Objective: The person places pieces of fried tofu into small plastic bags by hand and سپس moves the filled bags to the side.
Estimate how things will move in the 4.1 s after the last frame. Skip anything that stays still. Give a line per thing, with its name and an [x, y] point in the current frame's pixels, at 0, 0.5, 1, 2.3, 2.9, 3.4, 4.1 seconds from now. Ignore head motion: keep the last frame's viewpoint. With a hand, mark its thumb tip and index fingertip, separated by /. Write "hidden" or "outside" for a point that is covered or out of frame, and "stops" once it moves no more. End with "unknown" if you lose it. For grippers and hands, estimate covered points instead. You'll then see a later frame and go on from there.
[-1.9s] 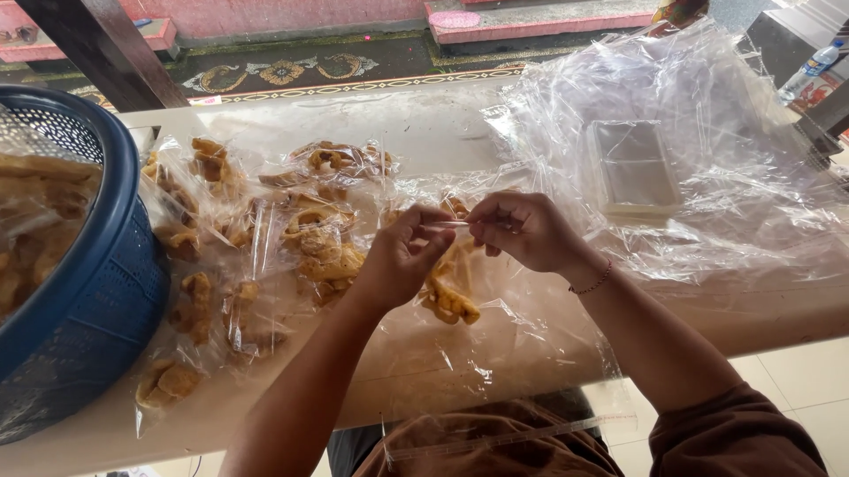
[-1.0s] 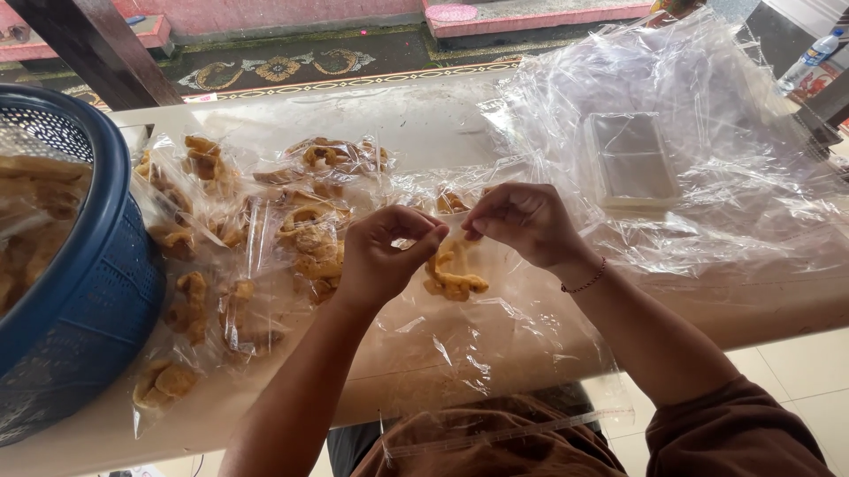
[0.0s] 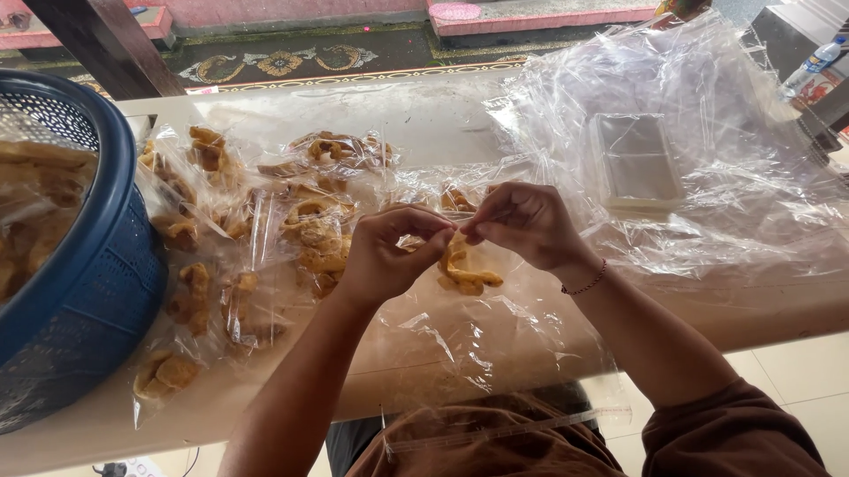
left hand: [446, 237]/[448, 229] [438, 222]/[442, 218] [440, 234]/[444, 224] [450, 239]/[457, 233] [451, 241]/[454, 235] [453, 234]/[451, 233] [461, 268]/[459, 247]
right hand: [478, 230]/[475, 222] [479, 211]/[475, 205] [480, 228]/[479, 222] [482, 226]/[479, 224] [476, 230]/[472, 218] [467, 229]/[466, 215] [466, 246]/[468, 249]

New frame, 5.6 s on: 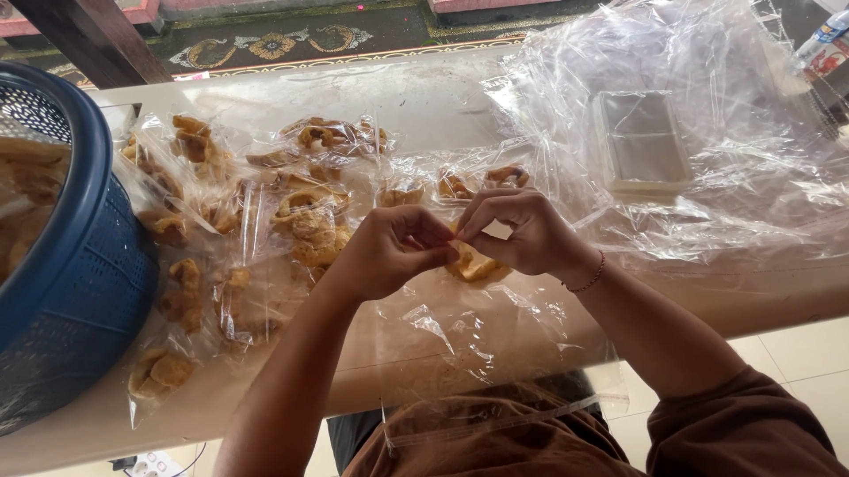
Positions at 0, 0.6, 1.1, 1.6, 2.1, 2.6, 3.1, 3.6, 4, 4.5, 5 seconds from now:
small clear bag of fried tofu: [475, 260] hidden hidden [614, 255] [709, 355] [607, 369] [537, 248] [543, 219] [528, 216] [541, 255] [541, 255]
large clear plastic bag: [491, 290] [491, 290] [491, 290] [491, 290] [512, 275] [537, 278] [521, 283] [518, 279] [514, 278] [511, 298] [511, 298]
left hand: [459, 259]/[456, 240] [444, 230]/[442, 221] [442, 247]/[452, 233] [494, 265]/[479, 206] [523, 352]/[530, 339] [538, 304]/[535, 305] [536, 299]/[494, 229] [551, 326]/[511, 242] [548, 324]/[512, 245] [506, 272]/[463, 214] [478, 256]/[432, 213]
right hand: [461, 237]/[461, 241] [463, 240]/[446, 212] [514, 195]/[491, 161] [696, 237]/[657, 179] [760, 312]/[713, 281] [547, 306]/[532, 289] [525, 216]/[527, 179] [510, 208]/[514, 159] [543, 217]/[529, 189] [507, 281]/[520, 224] [447, 425]/[431, 340]

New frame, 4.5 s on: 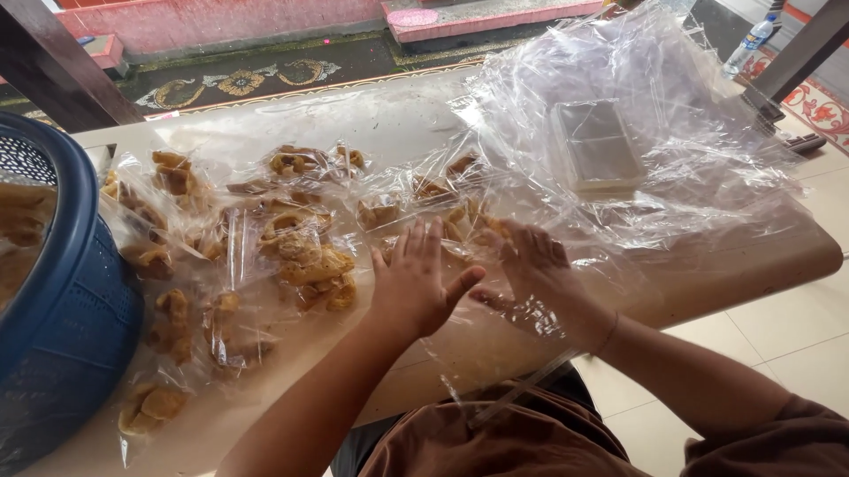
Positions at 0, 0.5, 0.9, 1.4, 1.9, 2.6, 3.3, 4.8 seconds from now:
small clear bag of fried tofu: [296, 162] [296, 162] [296, 162] [297, 159] [414, 218] [438, 273] [429, 271] [455, 270]
left hand: [483, 276]/[438, 226] [455, 264]/[409, 228] [434, 251]/[403, 233] [355, 180]/[326, 139] [382, 209]/[376, 183] [432, 240]/[436, 211] [414, 213]/[421, 218] [421, 229]/[430, 218]
right hand: [487, 287]/[493, 232] [441, 430]/[417, 346] [552, 372]/[473, 317] [441, 215]/[430, 184] [462, 202]/[440, 196] [445, 223]/[445, 217] [452, 212]/[439, 203] [462, 215]/[457, 209]

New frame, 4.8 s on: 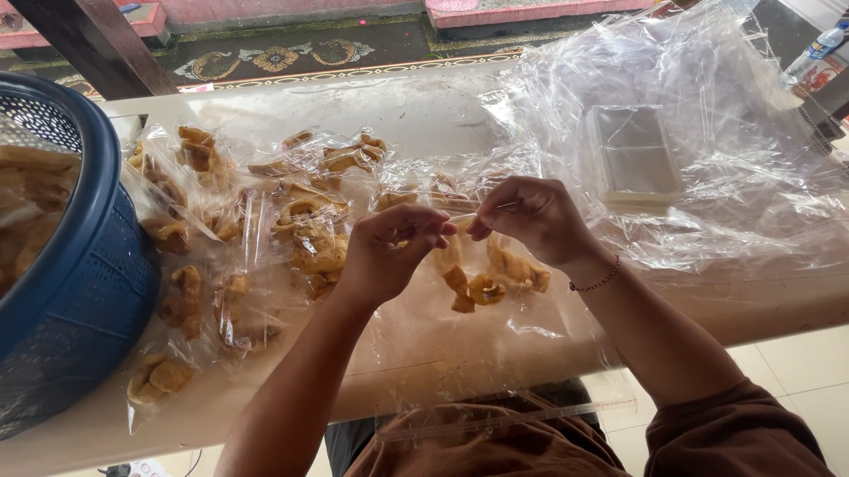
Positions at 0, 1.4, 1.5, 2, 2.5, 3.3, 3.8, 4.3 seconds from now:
left hand: [440, 230]/[450, 219] [431, 233]/[431, 220] [432, 225]/[430, 214] [439, 225]/[444, 223] [431, 222]/[428, 229] [444, 244]/[441, 242] [441, 232]/[440, 230] [448, 236]/[445, 233]
right hand: [483, 219]/[479, 212] [484, 225]/[483, 218] [484, 223]/[483, 214] [477, 220]/[476, 209] [474, 220]/[473, 217] [479, 232]/[477, 232] [471, 225]/[469, 218] [468, 234]/[468, 223]

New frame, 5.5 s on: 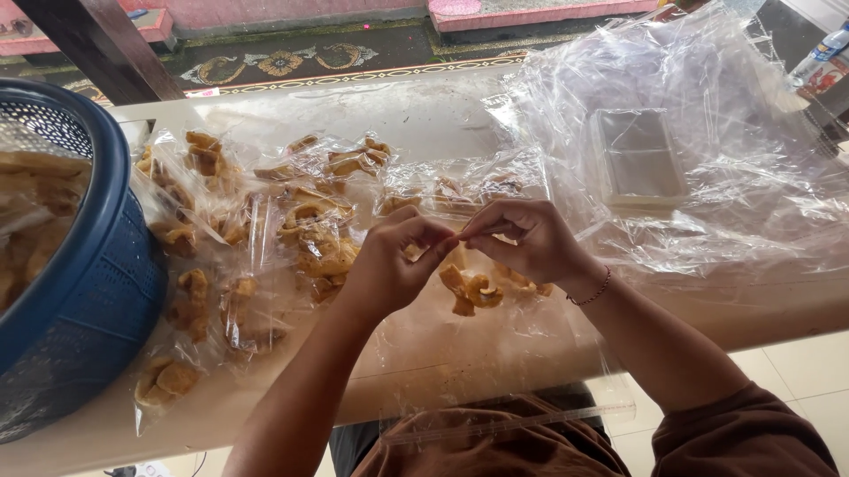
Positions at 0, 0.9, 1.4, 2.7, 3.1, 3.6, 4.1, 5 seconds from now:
small clear bag of fried tofu: [470, 281] [480, 292] [480, 294] [469, 278] stops
left hand: [455, 243]/[454, 239] [458, 259]/[455, 257] [455, 270]/[450, 265] [456, 256]/[452, 255] [451, 251]/[447, 254] [463, 263]/[457, 264] [456, 268]/[446, 270] [456, 260]/[445, 262]
right hand: [469, 242]/[467, 233] [469, 246]/[465, 243] [466, 256]/[456, 246] [472, 253]/[468, 249] [469, 248]/[467, 248] [471, 249]/[470, 252] [470, 261]/[459, 253] [468, 247]/[462, 242]

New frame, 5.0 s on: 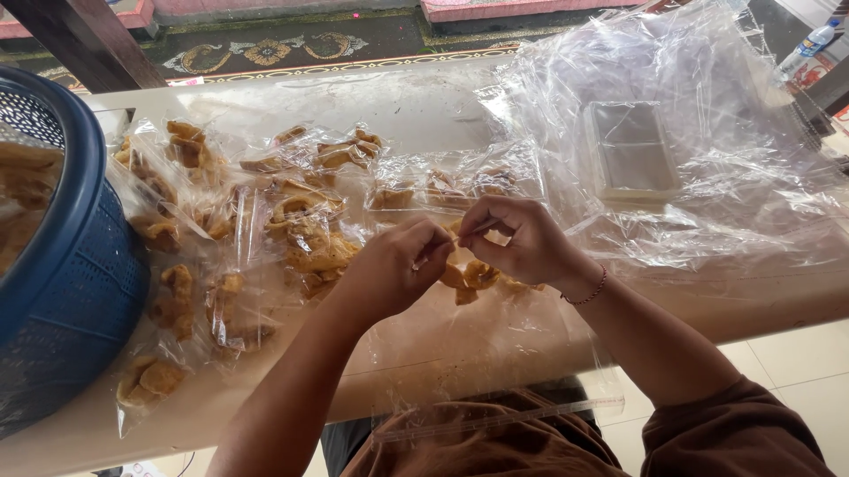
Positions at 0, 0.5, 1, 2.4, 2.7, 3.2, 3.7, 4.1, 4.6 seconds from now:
small clear bag of fried tofu: [467, 274] [467, 274] [465, 268] [467, 269] [468, 268] [471, 276] [465, 262] [540, 189] [600, 177]
left hand: [453, 254]/[442, 256] [452, 261]/[442, 259] [449, 247]/[433, 251] [456, 253]/[444, 252] [455, 260]/[445, 256] [461, 269]/[454, 272] [450, 245]/[442, 246] [459, 300]/[459, 254] [479, 271]/[466, 214]
right hand: [465, 241]/[459, 236] [466, 250]/[459, 246] [455, 242]/[452, 230] [461, 246]/[454, 244] [464, 249]/[458, 247] [460, 254]/[458, 252] [477, 251]/[452, 231] [565, 163]/[544, 135] [654, 148]/[637, 117]

